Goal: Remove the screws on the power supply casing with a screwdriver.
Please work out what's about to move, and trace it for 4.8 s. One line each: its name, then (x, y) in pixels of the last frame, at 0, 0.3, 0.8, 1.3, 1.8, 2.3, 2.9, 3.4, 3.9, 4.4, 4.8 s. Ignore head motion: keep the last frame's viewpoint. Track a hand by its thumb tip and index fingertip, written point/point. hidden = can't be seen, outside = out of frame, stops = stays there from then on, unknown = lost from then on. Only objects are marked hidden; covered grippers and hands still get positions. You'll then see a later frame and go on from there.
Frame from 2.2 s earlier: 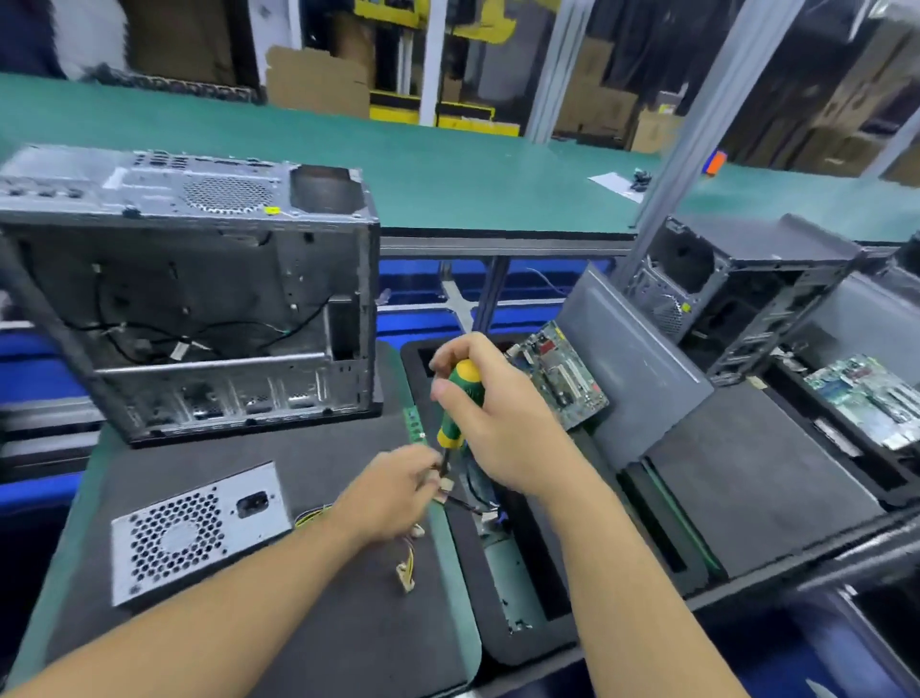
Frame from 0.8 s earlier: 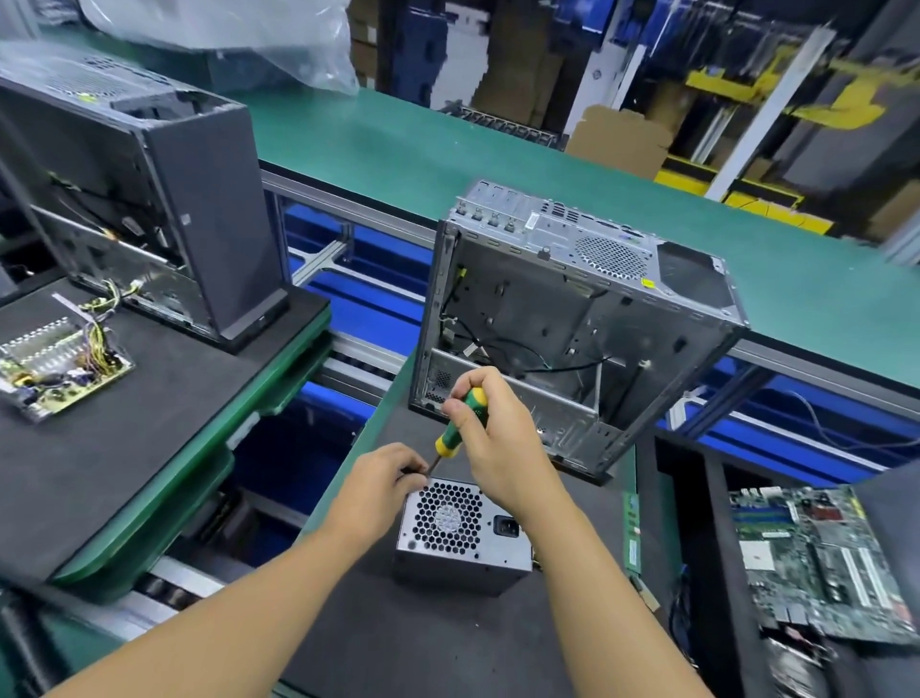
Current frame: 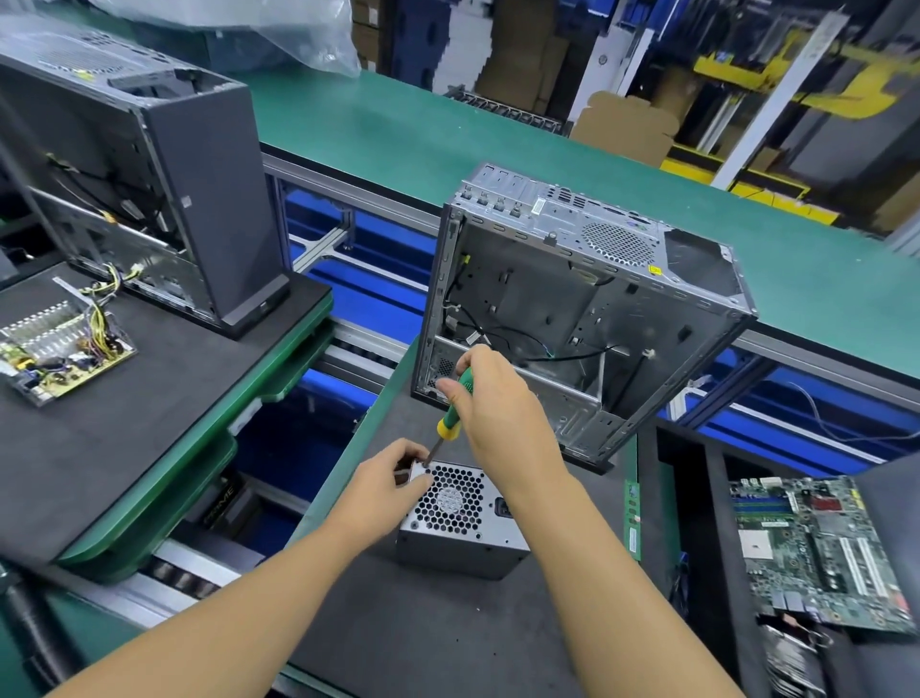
green and yellow screwdriver: (453, 413) (448, 414) (435, 422) (448, 421) (450, 421) (445, 433) (433, 420) (435, 421) (436, 417) (427, 406) (435, 422)
left hand: (430, 477)/(433, 463) (427, 466)/(427, 466) (452, 468)/(430, 462) (462, 453)/(411, 464) (456, 452)/(408, 462) (457, 453)/(411, 467) (458, 467)/(422, 474) (448, 475)/(438, 487) (444, 477)/(437, 487) (444, 479)/(440, 485) (446, 482)/(433, 460)
right hand: (443, 376)/(462, 382) (437, 376)/(454, 385) (424, 385)/(444, 389) (447, 392)/(451, 377) (450, 403)/(454, 380) (431, 390)/(452, 375) (432, 385)/(430, 374) (437, 407)/(444, 375) (419, 365)/(444, 359) (412, 353)/(442, 370) (425, 372)/(446, 375)

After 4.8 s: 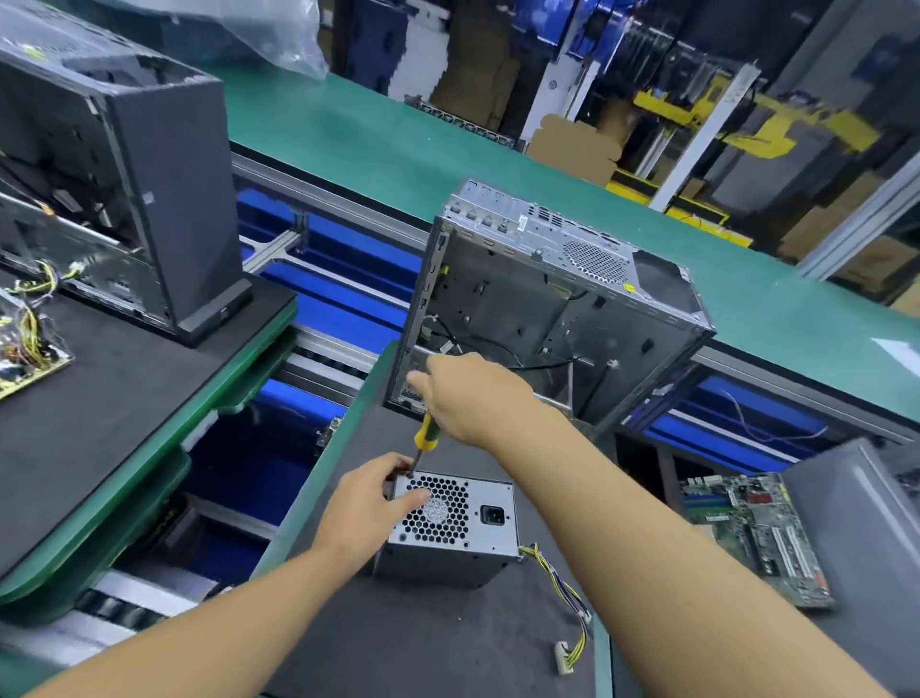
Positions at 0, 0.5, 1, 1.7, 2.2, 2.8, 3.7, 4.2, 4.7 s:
left hand: (431, 492)/(416, 470) (420, 486)/(406, 465) (417, 488)/(390, 499) (419, 486)/(384, 506) (423, 483)/(384, 505) (426, 484)/(374, 515) (423, 484)/(376, 506) (402, 480)/(411, 466) (405, 476)/(414, 474)
right hand: (418, 383)/(436, 385) (434, 410)/(434, 391) (432, 414)/(440, 391) (435, 418)/(420, 394) (423, 414)/(430, 389) (430, 400)/(430, 390) (424, 404)/(420, 383) (415, 416)/(415, 392) (414, 391)/(431, 389)

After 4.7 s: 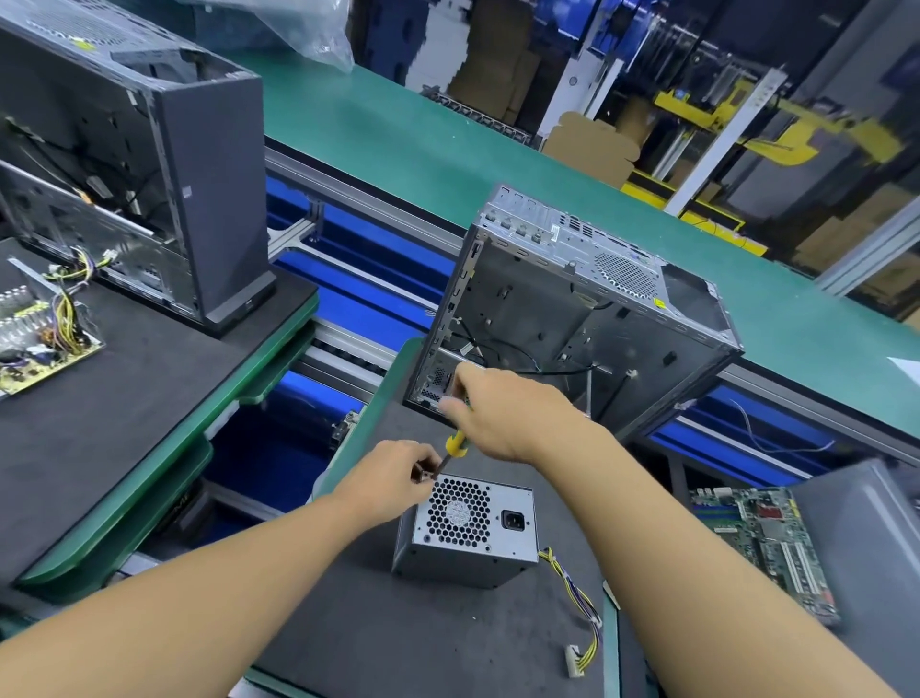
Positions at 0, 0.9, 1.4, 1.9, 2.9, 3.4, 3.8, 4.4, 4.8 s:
green and yellow screwdriver: (456, 442) (502, 417) (650, 478) outside (613, 487) (496, 454) (491, 471) (492, 481) (485, 482)
power supply unit with fan grille: (471, 527) (473, 528) (454, 517) (454, 517) (482, 530) (479, 512) (486, 523) stops
left hand: (430, 479)/(438, 477) (462, 488)/(463, 460) (554, 521)/(565, 526) (678, 690)/(703, 697) (502, 551)/(517, 478) (464, 534)/(444, 443) (448, 538)/(447, 526) stops
right hand: (449, 399)/(464, 397) (526, 401)/(498, 393) (681, 470)/(656, 454) outside/(894, 684) (618, 445)/(638, 454) (493, 418)/(512, 422) (488, 434)/(504, 437) (479, 451)/(509, 447) (471, 452)/(508, 448)

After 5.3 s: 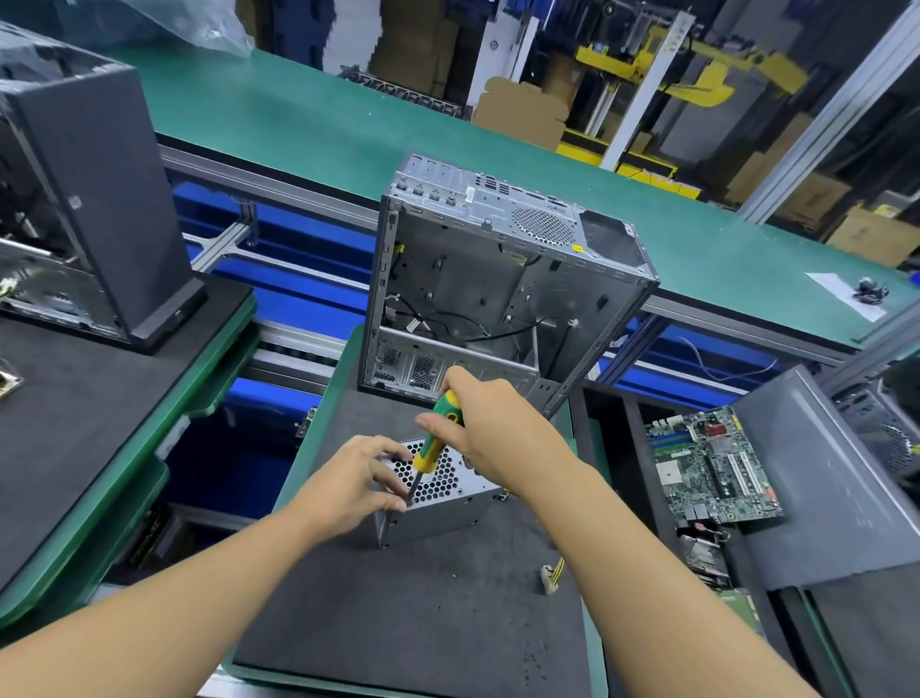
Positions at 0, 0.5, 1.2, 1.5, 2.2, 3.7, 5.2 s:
green and yellow screwdriver: (433, 442) (420, 466) (423, 470) (420, 466) (421, 455) (421, 455) (414, 450)
power supply unit with fan grille: (438, 486) (428, 492) (426, 497) (425, 495) (416, 493) (430, 496) (429, 493)
left hand: (409, 504)/(408, 499) (370, 475)/(395, 425) (403, 449)/(398, 458) (410, 444)/(408, 448) (407, 440)/(400, 453) (402, 445)/(398, 451) (396, 446)/(388, 444)
right hand: (417, 415)/(454, 408) (398, 427)/(444, 415) (428, 456)/(428, 445) (401, 422)/(440, 424) (422, 457)/(418, 431) (417, 450)/(413, 427) (409, 441)/(403, 430)

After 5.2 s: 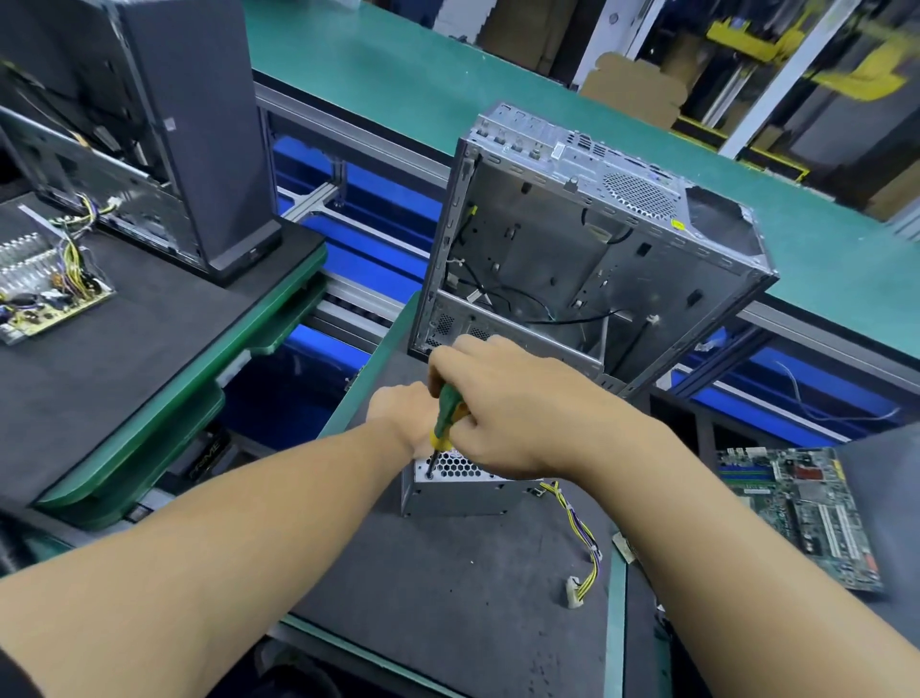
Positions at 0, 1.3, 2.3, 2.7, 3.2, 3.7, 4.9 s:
green and yellow screwdriver: (444, 417) (449, 440) (470, 432) (521, 425) (763, 560) outside (665, 488)
power supply unit with fan grille: (460, 472) (469, 465) (470, 468) (479, 465) (474, 450) (474, 450) (461, 445)
left hand: (434, 416)/(427, 413) (429, 479)/(430, 481) (437, 465)/(434, 467) (467, 450)/(482, 436) (652, 533)/(668, 548) (700, 619)/(716, 627) (561, 495)/(548, 411)
right hand: (439, 405)/(438, 394) (444, 403)/(444, 386) (485, 410)/(466, 396) (538, 394)/(528, 385) (812, 553)/(796, 531) outside (677, 475)/(693, 461)

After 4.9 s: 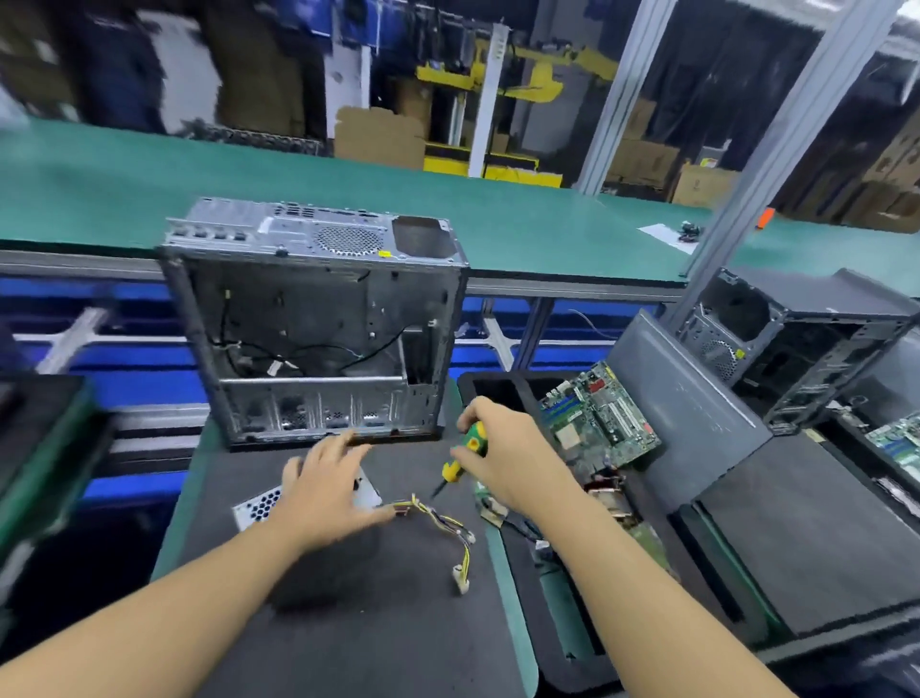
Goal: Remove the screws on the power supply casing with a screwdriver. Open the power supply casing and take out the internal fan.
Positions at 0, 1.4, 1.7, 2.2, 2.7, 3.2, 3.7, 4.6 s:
green and yellow screwdriver: (461, 456) hidden (339, 482) stops
power supply unit with fan grille: (302, 511) (300, 524) (276, 531) (254, 542) (248, 545) (247, 547) (246, 568) (280, 564)
grey metal power supply cover: hidden (336, 549) (319, 561) (307, 553) (288, 575) (283, 577) (291, 515) (346, 449)
left hand: (398, 506)/(369, 440) (248, 552)/(311, 474) (259, 494)/(186, 486) (259, 496)/(164, 490) (247, 506)/(174, 490) (259, 503)/(174, 503) (218, 529)/(176, 521) (262, 474)/(277, 471)
right hand: (453, 444)/(461, 427) (320, 468)/(316, 478) (292, 492)/(288, 480) (262, 519)/(288, 496) (278, 522)/(281, 504) (262, 521)/(272, 466) (324, 478)/(327, 468) (391, 446)/(379, 431)

